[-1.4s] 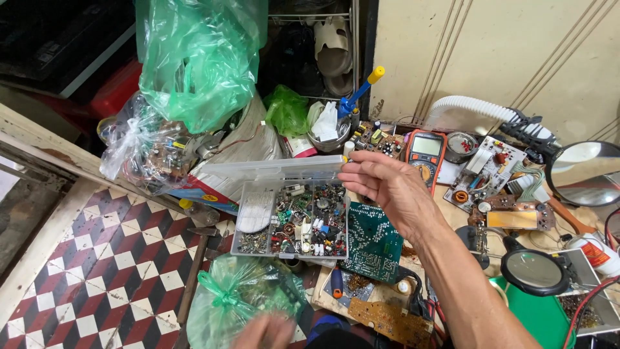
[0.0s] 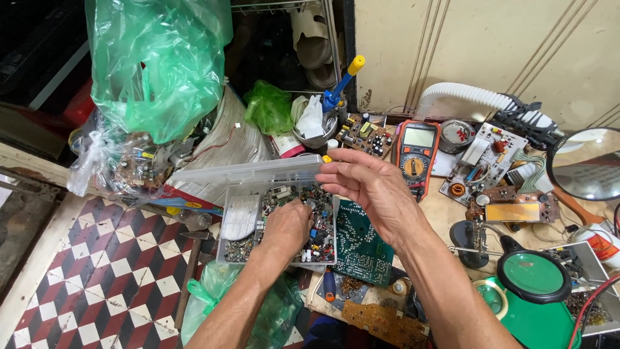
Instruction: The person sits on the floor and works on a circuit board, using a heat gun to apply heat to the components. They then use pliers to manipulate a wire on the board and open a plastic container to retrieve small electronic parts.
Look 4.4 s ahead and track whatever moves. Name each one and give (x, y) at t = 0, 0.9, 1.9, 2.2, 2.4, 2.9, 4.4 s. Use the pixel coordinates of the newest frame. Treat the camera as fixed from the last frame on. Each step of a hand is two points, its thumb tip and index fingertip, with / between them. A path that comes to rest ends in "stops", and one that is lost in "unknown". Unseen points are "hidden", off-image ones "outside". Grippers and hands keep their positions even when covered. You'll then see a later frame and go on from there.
left hand: (310, 225)/(309, 228) (312, 228)/(312, 223) (313, 221)/(314, 214) (314, 221)/(318, 220) (317, 223)/(315, 223) (318, 220)/(321, 214) (315, 215)/(317, 212)
right hand: (341, 167)/(328, 152) (340, 168)/(328, 154) (335, 169)/(325, 155) (335, 169)/(326, 155) (335, 168)/(326, 155) (334, 168)/(325, 155) (327, 176)/(322, 163)

